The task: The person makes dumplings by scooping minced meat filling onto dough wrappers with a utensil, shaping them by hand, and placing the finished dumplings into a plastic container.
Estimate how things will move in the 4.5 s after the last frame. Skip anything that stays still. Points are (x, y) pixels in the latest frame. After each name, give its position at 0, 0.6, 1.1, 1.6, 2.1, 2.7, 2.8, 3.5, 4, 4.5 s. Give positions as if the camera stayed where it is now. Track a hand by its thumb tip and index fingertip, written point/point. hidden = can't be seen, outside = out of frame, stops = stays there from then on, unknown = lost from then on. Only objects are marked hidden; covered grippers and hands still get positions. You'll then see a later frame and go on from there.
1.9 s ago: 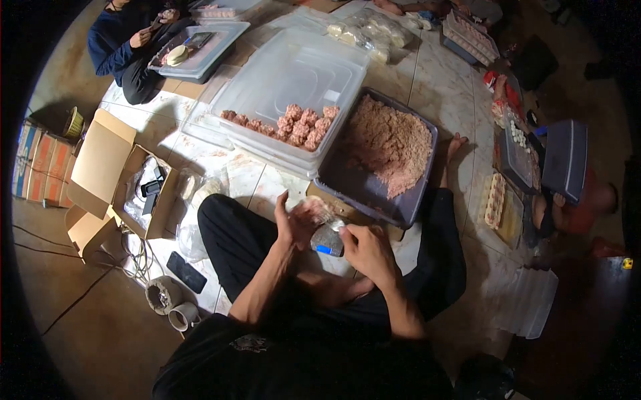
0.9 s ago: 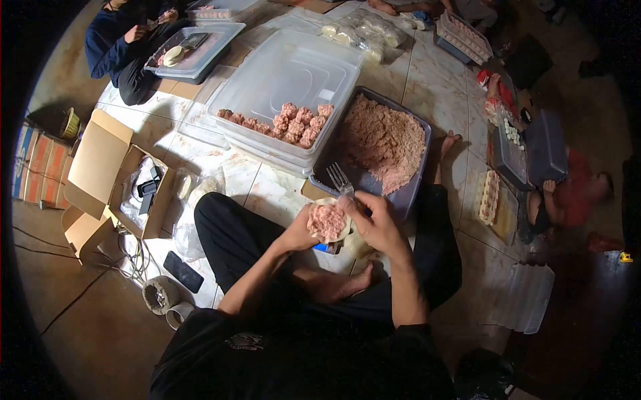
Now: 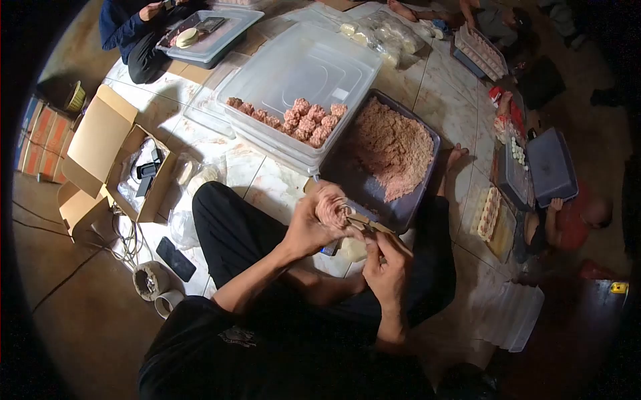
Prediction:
metal fork with blue handle: (369, 229) (362, 234) (384, 230) (361, 237) (404, 210) (354, 226) (375, 215) (371, 239) (375, 240) (367, 222)
meat-filled dumpling: (332, 209) (332, 207) (331, 205) (329, 204) (332, 205) (340, 213) (339, 209) (321, 226) (290, 205) hidden
left hand: (357, 231)/(344, 195) (359, 230)/(344, 208) (353, 227)/(342, 201) (351, 224)/(338, 211) (348, 215)/(336, 206) (347, 218)/(340, 207) (351, 224)/(344, 210) (342, 229)/(328, 227) (325, 212)/(315, 205) (336, 210)/(343, 211)
right hand: (368, 239)/(369, 238) (364, 243)/(363, 238) (380, 244)/(377, 242) (364, 237)/(368, 248) (407, 211)/(403, 221) (364, 229)/(369, 234) (383, 223)/(386, 231) (365, 251)/(375, 246) (370, 250)/(376, 249) (369, 225)/(374, 224)

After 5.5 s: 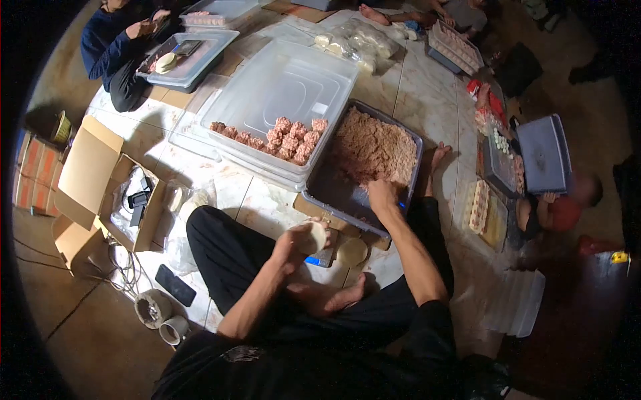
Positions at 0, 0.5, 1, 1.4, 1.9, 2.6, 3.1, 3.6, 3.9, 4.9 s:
metal fork with blue handle: (386, 195) (355, 219) (345, 218) (336, 218) (345, 210) (342, 215) (340, 219) (347, 198) (361, 198) (357, 252)
round dough wrapper / dumpling: (311, 238) (332, 206) (296, 221) (309, 203) (285, 214) (288, 220) (308, 201) (329, 226) stops
left hand: (306, 225)/(317, 220) (345, 205)/(341, 200) (274, 203)/(296, 206) (282, 186)/(318, 190) (263, 199)/(292, 199) (270, 204)/(294, 208) (281, 187)/(318, 188) (307, 196)/(342, 210) (333, 229)/(330, 209) (347, 238)/(333, 216)
right hand: (371, 191)/(374, 189) (355, 222)/(358, 221) (340, 179)/(345, 174) (338, 220)/(343, 224) (349, 217)/(354, 221) (340, 183)/(347, 180) (342, 220)/(348, 226) (341, 211)/(346, 219) (357, 206)/(357, 206) (354, 248)/(353, 241)

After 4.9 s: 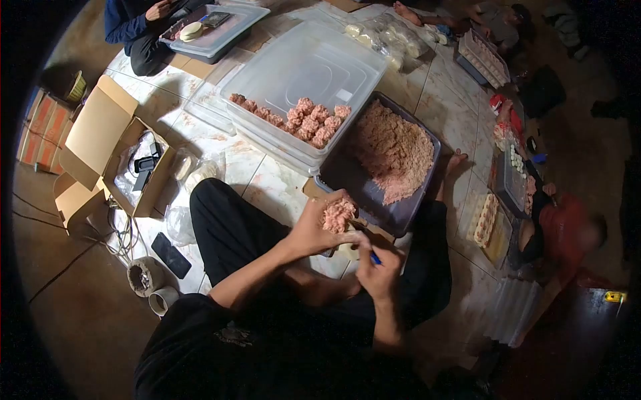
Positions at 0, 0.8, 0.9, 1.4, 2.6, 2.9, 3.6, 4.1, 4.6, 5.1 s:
metal fork with blue handle: (365, 245) (379, 225) (377, 234) (401, 190) (380, 213) (371, 218) (352, 227) (369, 191) (393, 210) (393, 210)
round dough wrapper / dumpling: (339, 215) (335, 201) (323, 204) (328, 204) (327, 202) (317, 201) (340, 211) (303, 216) (314, 221) (334, 166)
left hand: (357, 229)/(346, 205) (358, 224)/(340, 207) (353, 220)/(340, 208) (344, 219)/(335, 208) (345, 209)/(334, 198) (343, 214)/(331, 200) (348, 221)/(336, 211) (327, 218)/(313, 219) (320, 221)/(306, 219) (331, 238)/(325, 207)
right hand: (362, 240)/(362, 233) (378, 238)/(380, 237) (373, 239)/(376, 242) (402, 192)/(402, 197) (387, 213)/(387, 218) (405, 191)/(407, 188) (366, 227)/(371, 228) (359, 204)/(368, 190) (317, 242)/(317, 227) (336, 167)/(332, 151)

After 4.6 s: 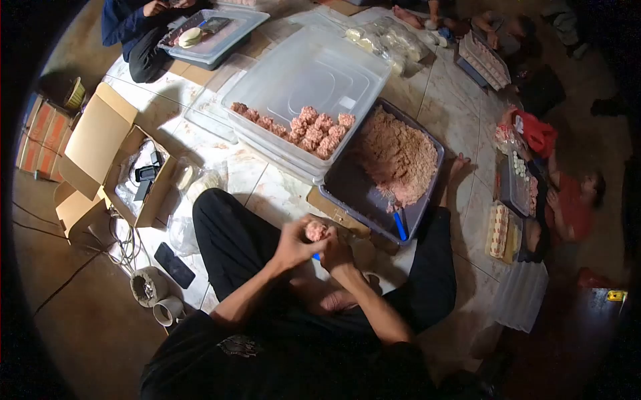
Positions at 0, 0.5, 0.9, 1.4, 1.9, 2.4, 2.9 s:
meat-filled dumpling: (330, 239) (330, 239) (330, 239) (326, 159) (322, 80) (307, 96) (311, 105)
round dough wrapper / dumpling: (319, 231) (341, 180) (309, 114) (332, 114) stops
left hand: (325, 232)/(312, 230) (336, 247)/(330, 217) (291, 205)/(290, 208) (294, 207)/(295, 212) (294, 205)/(295, 211) (301, 209)/(300, 217) (352, 258)/(358, 251)
right hand: (321, 251)/(321, 236) (343, 181)/(339, 165) (303, 102)/(328, 112) (322, 246)/(324, 236) (313, 87)/(317, 82) (311, 91)/(321, 95) (393, 213)/(395, 210)

